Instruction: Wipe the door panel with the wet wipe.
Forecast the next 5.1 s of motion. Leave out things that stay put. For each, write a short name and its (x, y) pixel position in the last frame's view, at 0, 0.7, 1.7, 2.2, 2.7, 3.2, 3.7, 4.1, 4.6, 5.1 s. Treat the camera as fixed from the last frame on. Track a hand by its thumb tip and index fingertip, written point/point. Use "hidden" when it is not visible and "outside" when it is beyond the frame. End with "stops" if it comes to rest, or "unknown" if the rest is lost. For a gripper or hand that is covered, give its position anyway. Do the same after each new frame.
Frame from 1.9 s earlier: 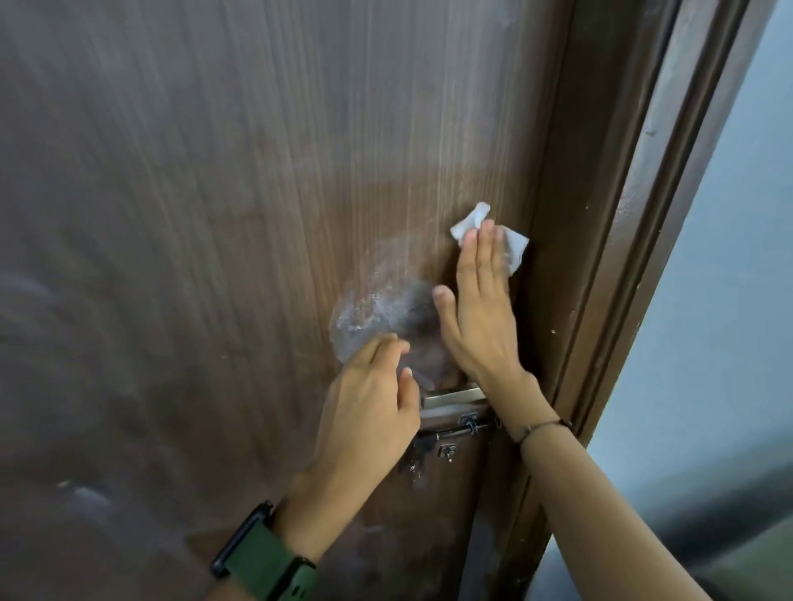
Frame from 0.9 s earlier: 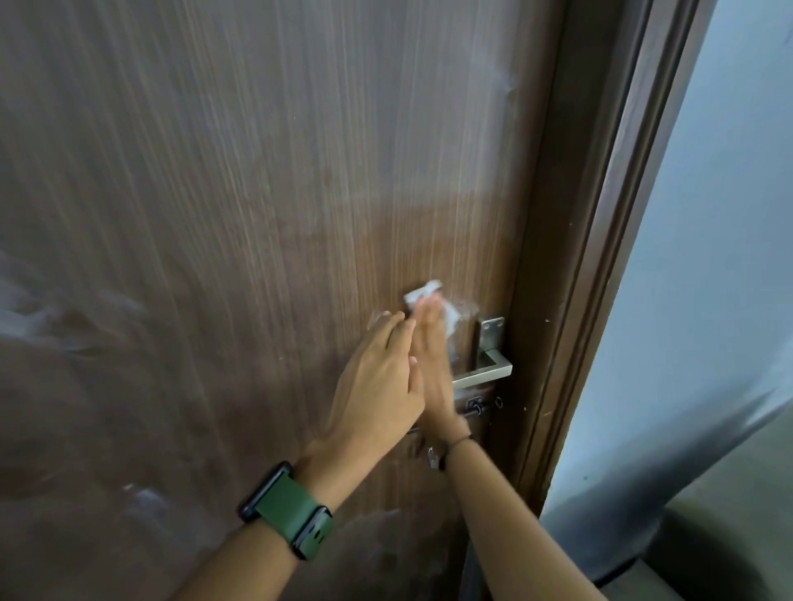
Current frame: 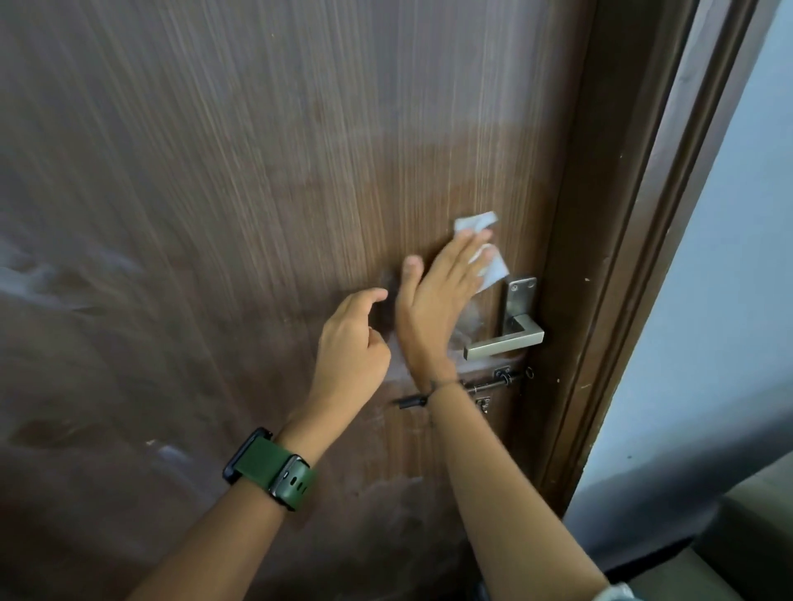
white wet wipe: (481, 248) (410, 256) (483, 311) (444, 323) (422, 348) (458, 348) (383, 366) (425, 357) (405, 364) (479, 361)
left hand: (364, 325)/(382, 284) (346, 343)/(355, 294) (361, 371)/(371, 321) (378, 381)/(389, 334) (357, 390)/(373, 340) (374, 378)/(415, 347) (385, 380)/(395, 343) (363, 384)/(378, 340) (386, 396)/(420, 370) (399, 365)/(435, 345)
right hand: (415, 256)/(468, 236) (365, 298)/(393, 252) (437, 334)/(481, 311) (397, 350)/(429, 326) (391, 378)/(421, 343) (420, 386)/(442, 347) (382, 377)/(378, 379) (426, 369)/(422, 359) (402, 378)/(401, 372) (467, 372)/(477, 357)

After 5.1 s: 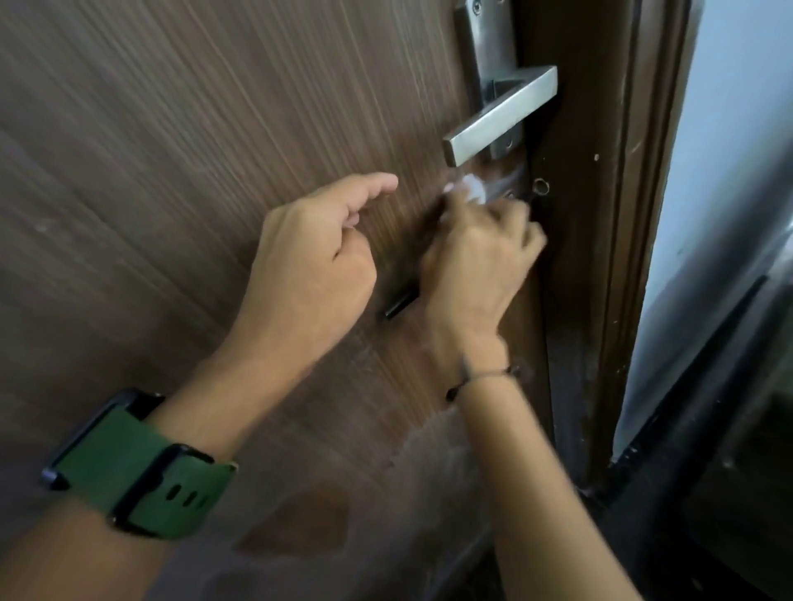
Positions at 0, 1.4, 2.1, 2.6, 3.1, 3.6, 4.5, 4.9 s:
white wet wipe: (470, 190) (518, 171) (535, 156) (525, 172) (458, 223) (458, 208) (364, 194) (411, 111)
left hand: (345, 229)/(391, 170) (353, 207)/(393, 155) (411, 173)/(449, 113) (394, 194)/(438, 132) (387, 218)/(424, 165) (372, 234)/(407, 178) (262, 215)/(296, 131) (171, 69)/outside
right hand: (461, 212)/(462, 190) (496, 194)/(489, 210) (520, 166)/(514, 171) (499, 194)/(489, 196) (422, 283)/(413, 276) (436, 244)/(421, 235) (325, 266)/(315, 192) (335, 157)/(378, 69)

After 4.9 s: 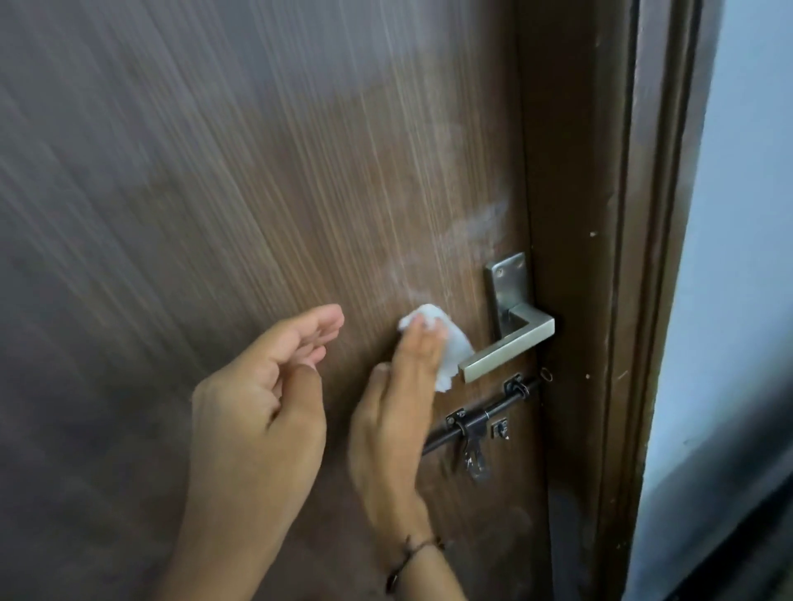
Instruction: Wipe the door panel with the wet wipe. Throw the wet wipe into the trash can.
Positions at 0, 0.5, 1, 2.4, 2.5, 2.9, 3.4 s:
white wet wipe: (440, 341) (403, 265) (472, 224) (433, 139) (401, 233) (423, 162) hidden
left hand: (298, 361)/(341, 306) (290, 332)/(333, 270) (261, 290)/(297, 214) (203, 228)/(234, 129) (210, 234)/(236, 120) (81, 261)/(123, 143) unknown
right hand: (381, 359)/(422, 312) (312, 298)/(365, 232) (400, 268)/(439, 204) (394, 204)/(394, 169) (387, 289)/(379, 263) (426, 157)/(404, 149) unknown

